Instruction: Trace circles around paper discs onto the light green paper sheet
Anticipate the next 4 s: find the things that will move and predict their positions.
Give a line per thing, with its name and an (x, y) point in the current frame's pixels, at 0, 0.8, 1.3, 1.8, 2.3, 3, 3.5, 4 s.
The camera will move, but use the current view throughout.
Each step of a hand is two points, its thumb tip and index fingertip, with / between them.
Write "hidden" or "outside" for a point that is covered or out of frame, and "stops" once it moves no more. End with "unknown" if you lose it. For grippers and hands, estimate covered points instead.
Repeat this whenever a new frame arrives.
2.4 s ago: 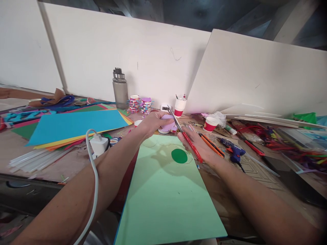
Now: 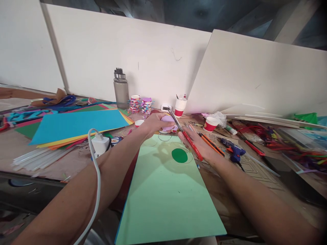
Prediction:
red-handled scissors: (184, 134) (185, 135) (185, 133) (185, 133) (185, 132) (194, 133) (195, 133) (190, 133)
left hand: (178, 125)/(174, 123) (177, 128)/(175, 125) (178, 123)/(174, 121) (179, 122)/(173, 121) (179, 122)/(174, 122) (170, 120)/(167, 119) (169, 118)/(166, 115) (171, 118)/(167, 115)
right hand: (176, 134)/(178, 138) (177, 134)/(179, 140) (177, 133)/(182, 138) (177, 134)/(184, 138) (177, 132)/(183, 140) (196, 133)/(201, 130) (200, 134)/(204, 133) (192, 134)/(197, 132)

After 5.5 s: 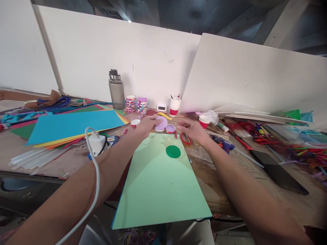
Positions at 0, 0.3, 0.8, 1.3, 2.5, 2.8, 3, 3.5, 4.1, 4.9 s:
purple paper disc: hidden (161, 123) (165, 125) (166, 123) (169, 123) (169, 122) (167, 123) (167, 117) (169, 123) (167, 116)
right hand: (176, 127)/(175, 125) (170, 134)/(173, 122) (166, 131)/(168, 117) (166, 129)/(166, 117) (170, 122)/(170, 118) (177, 115)/(170, 118) (177, 115)/(166, 119) (179, 115)/(174, 119) (178, 114)/(169, 116) (171, 118)/(173, 116)

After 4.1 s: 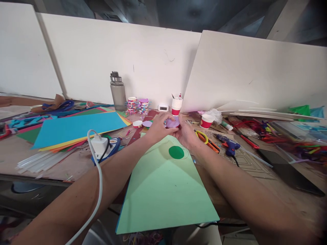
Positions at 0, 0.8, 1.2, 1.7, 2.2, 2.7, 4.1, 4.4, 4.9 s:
purple paper disc: (172, 123) (169, 116) (172, 115) (173, 117) (169, 114) (172, 118) (171, 121) stops
left hand: (178, 129)/(175, 121) (169, 109)/(168, 114) (174, 113)/(169, 114) (173, 114)/(170, 118) (165, 106)/(171, 109) (173, 113)/(171, 116) (169, 111)/(173, 115) stops
right hand: (180, 113)/(171, 116) (174, 117)/(175, 115) (180, 117)/(181, 114) (184, 121)/(181, 110) (176, 122)/(171, 112) (178, 122)/(174, 113) (178, 124)/(170, 116) (178, 124)/(171, 115) (179, 123)/(174, 120)

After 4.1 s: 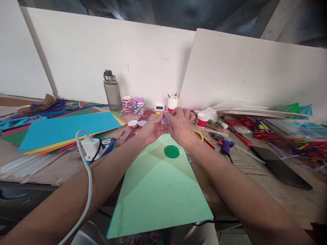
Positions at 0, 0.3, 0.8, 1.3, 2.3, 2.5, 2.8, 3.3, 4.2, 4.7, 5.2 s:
purple paper disc: (166, 120) (166, 121) (166, 121) (162, 119) (163, 134) (160, 138) (159, 138) (158, 149) (157, 149) (160, 150) (159, 148)
dark green paper disc: (172, 152) (172, 152) (172, 152) (172, 152) (172, 152) (172, 152) (172, 152) (175, 150) (173, 139) (174, 140) (175, 141)
left hand: (164, 110)/(168, 115) (164, 112)/(169, 116) (163, 113)/(168, 117) (156, 112)/(164, 116) (165, 130)/(162, 130) (161, 135)/(160, 134) (159, 136)/(158, 134) (158, 146)/(157, 146) (154, 140)/(155, 143) (157, 153)/(158, 159) (155, 133)/(157, 135)
right hand: (173, 123)/(164, 115) (173, 124)/(165, 115) (174, 122)/(168, 119) (175, 117)/(170, 118) (163, 131)/(168, 129) (164, 135)/(166, 135) (166, 144)/(165, 142) (174, 156)/(171, 151) (166, 155)/(160, 152) (174, 138)/(171, 142) (176, 136)/(176, 143)

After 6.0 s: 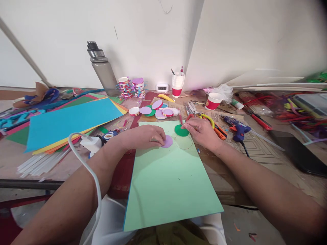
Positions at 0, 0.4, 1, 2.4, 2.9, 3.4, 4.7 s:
red and clear pen: (180, 118) (180, 118) (180, 118) (180, 118) (183, 113) (187, 105) (180, 125)
left hand: (161, 145)/(164, 150) (164, 141)/(166, 142) (164, 142)/(164, 148) (165, 147)/(166, 148) (168, 145)/(169, 147) stops
right hand: (183, 124)/(182, 131) (187, 121)/(187, 129) (194, 116)/(191, 123) (180, 116)/(185, 116) unknown

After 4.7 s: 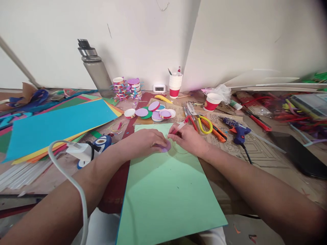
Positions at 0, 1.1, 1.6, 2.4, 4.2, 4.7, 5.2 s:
left hand: (165, 150)/(168, 151) (164, 150)/(167, 152) (165, 149)/(167, 151) (162, 149)/(166, 152) (160, 148)/(164, 153) (161, 153)/(166, 150) (163, 157)/(167, 150)
right hand: (168, 136)/(170, 138) (168, 137)/(170, 140) (168, 139)/(171, 140) (169, 140)/(173, 144) (171, 132)/(173, 135) (169, 134)/(172, 139) (169, 135)/(171, 140)

